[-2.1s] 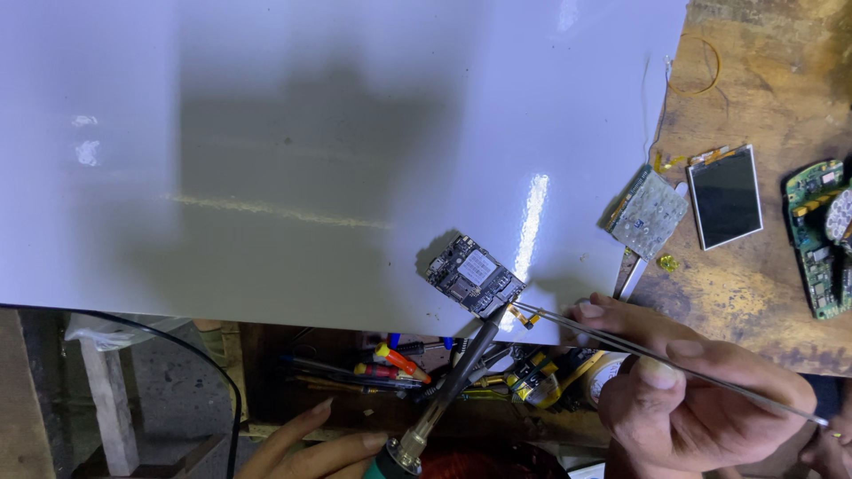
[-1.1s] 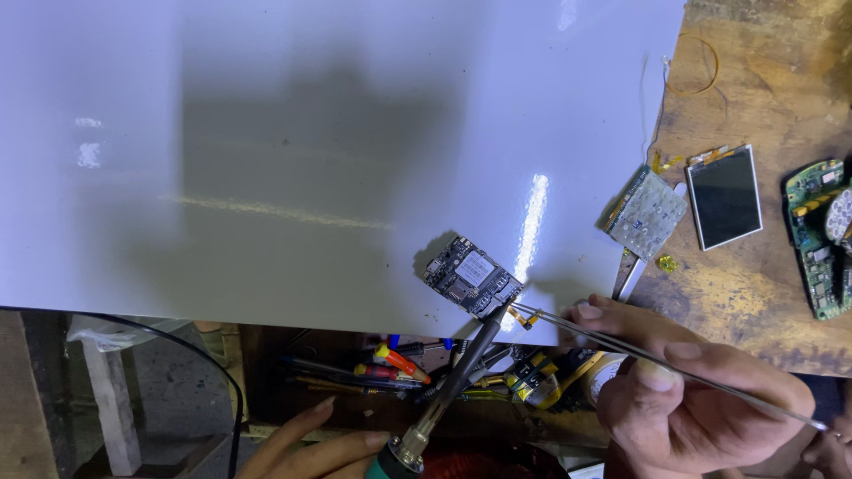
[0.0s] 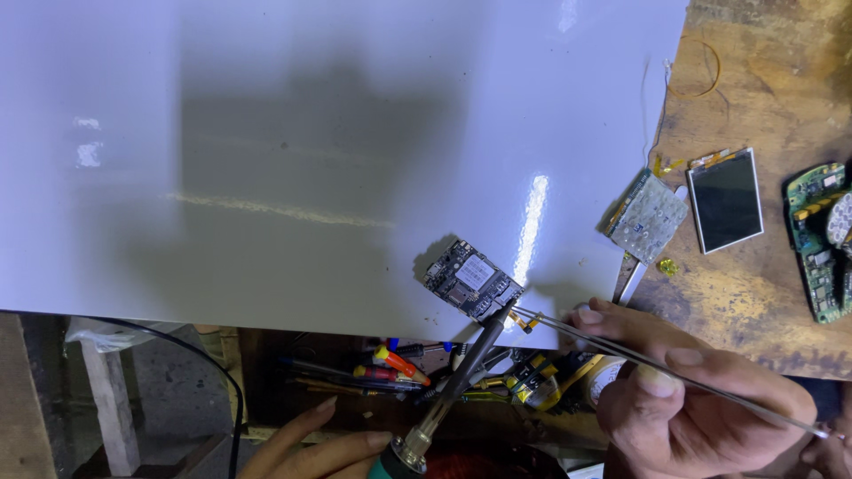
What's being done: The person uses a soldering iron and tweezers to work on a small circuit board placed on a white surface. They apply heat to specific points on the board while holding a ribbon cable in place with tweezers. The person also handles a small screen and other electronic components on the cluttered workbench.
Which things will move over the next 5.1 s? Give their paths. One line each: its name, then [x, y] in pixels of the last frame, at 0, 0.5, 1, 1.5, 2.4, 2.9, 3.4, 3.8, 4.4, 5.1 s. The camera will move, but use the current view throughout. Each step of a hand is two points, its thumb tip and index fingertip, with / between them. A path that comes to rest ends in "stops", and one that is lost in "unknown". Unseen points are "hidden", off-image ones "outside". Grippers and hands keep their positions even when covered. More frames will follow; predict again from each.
teal-handled soldering iron: [398, 464] [398, 464] [400, 460] [397, 462] [345, 250] [347, 266] [337, 281] [334, 276] [278, 347] [267, 339]
long metal tweezers: [670, 371] [675, 363] [672, 362] [672, 363] [670, 368] [672, 370] [698, 404] [727, 409] [816, 419] [843, 403]
left hand: [367, 463]/[368, 463] [368, 462]/[369, 459] [368, 468]/[375, 461] [362, 462]/[369, 447] [368, 301]/[364, 273] [381, 319]/[377, 285] [379, 327]/[369, 301] [375, 325]/[365, 300] [353, 372]/[323, 346] [344, 377]/[320, 354]
right hand: [646, 361]/[694, 338] [661, 351]/[715, 353] [655, 351]/[708, 350] [653, 351]/[706, 344] [673, 378]/[713, 374] [677, 382]/[701, 378] [716, 416]/[732, 402] [757, 429]/[757, 404] outside outside

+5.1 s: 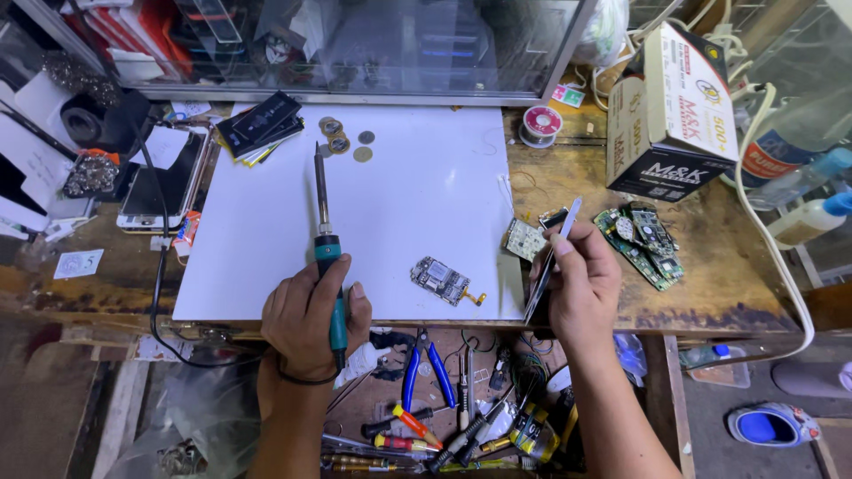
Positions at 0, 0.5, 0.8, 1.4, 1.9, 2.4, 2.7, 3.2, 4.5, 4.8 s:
teal-handled soldering iron: [328, 250] [323, 247] [323, 249] [320, 248] [316, 244] [302, 243] [298, 245] [290, 253] stops
long metal tweezers: [552, 258] [539, 257] [538, 253] [536, 251] [535, 252] [527, 245] [528, 249] [504, 286] [489, 294] [486, 295]
small circuit board with orange ribbon cable: [441, 279] [441, 279] [441, 279] [441, 279] [441, 279] [441, 279] [441, 279] [441, 279] [430, 286] [425, 287]
left hand: [353, 282]/[345, 256] [347, 280]/[339, 253] [347, 280]/[339, 253] [343, 276]/[336, 253] [341, 275]/[333, 251] [326, 274]/[319, 251] [323, 278]/[315, 253] [319, 287]/[308, 260] stops
right hand: [559, 241]/[552, 237] [543, 240]/[536, 234] [544, 238]/[537, 234] [544, 236]/[538, 231] [543, 236]/[538, 230] [538, 231]/[535, 225] [537, 230]/[533, 228] [465, 280]/[466, 253] [442, 313]/[434, 274] [442, 314]/[434, 273]

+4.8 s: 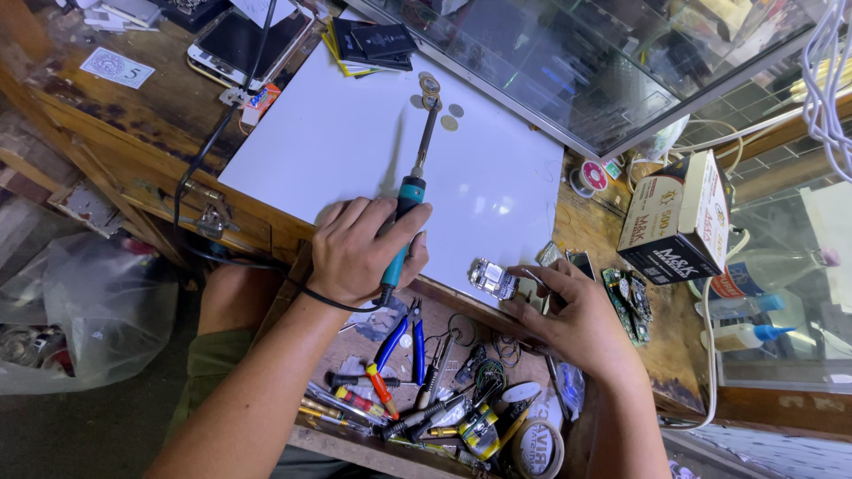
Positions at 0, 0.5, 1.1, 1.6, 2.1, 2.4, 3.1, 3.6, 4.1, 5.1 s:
teal-handled soldering iron: [413, 192] [415, 192] [425, 192] [446, 197] [457, 195] [399, 153] outside outside outside outside
long metal tweezers: [562, 309] [577, 313] [618, 328] [641, 332] [633, 341] [626, 333] [608, 344] [616, 348] [627, 349] [623, 355]
left hand: [417, 232]/[428, 206] [419, 235]/[428, 208] [416, 233]/[424, 208] [419, 230]/[420, 208] [420, 232]/[430, 207] [344, 193]/[325, 158] outside outside outside outside
right hand: [512, 309]/[514, 270] [533, 304]/[548, 269] [633, 294]/[621, 284] [639, 302]/[630, 302] [636, 309]/[623, 308] [631, 306]/[613, 305] [630, 307]/[613, 305] [629, 310]/[616, 309] [638, 310]/[619, 314] [637, 310]/[617, 316]

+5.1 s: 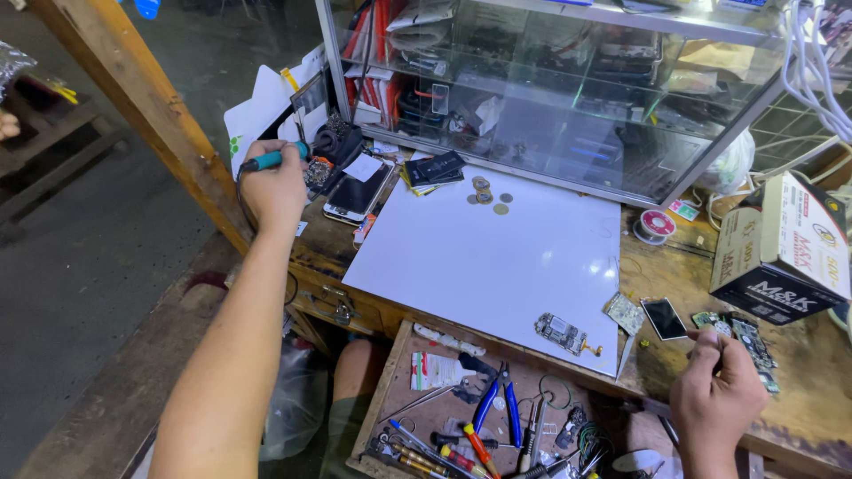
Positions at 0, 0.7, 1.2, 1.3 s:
teal-handled soldering iron: [293, 152] [286, 162] [312, 166] [312, 166]
left hand: [292, 144]/[289, 148] [270, 163]/[274, 164] [392, 314]/[395, 303] [427, 380]/[431, 370]
right hand: [710, 332]/[695, 341] [700, 341]/[689, 344] [694, 339]/[681, 343] [691, 335]/[678, 337]

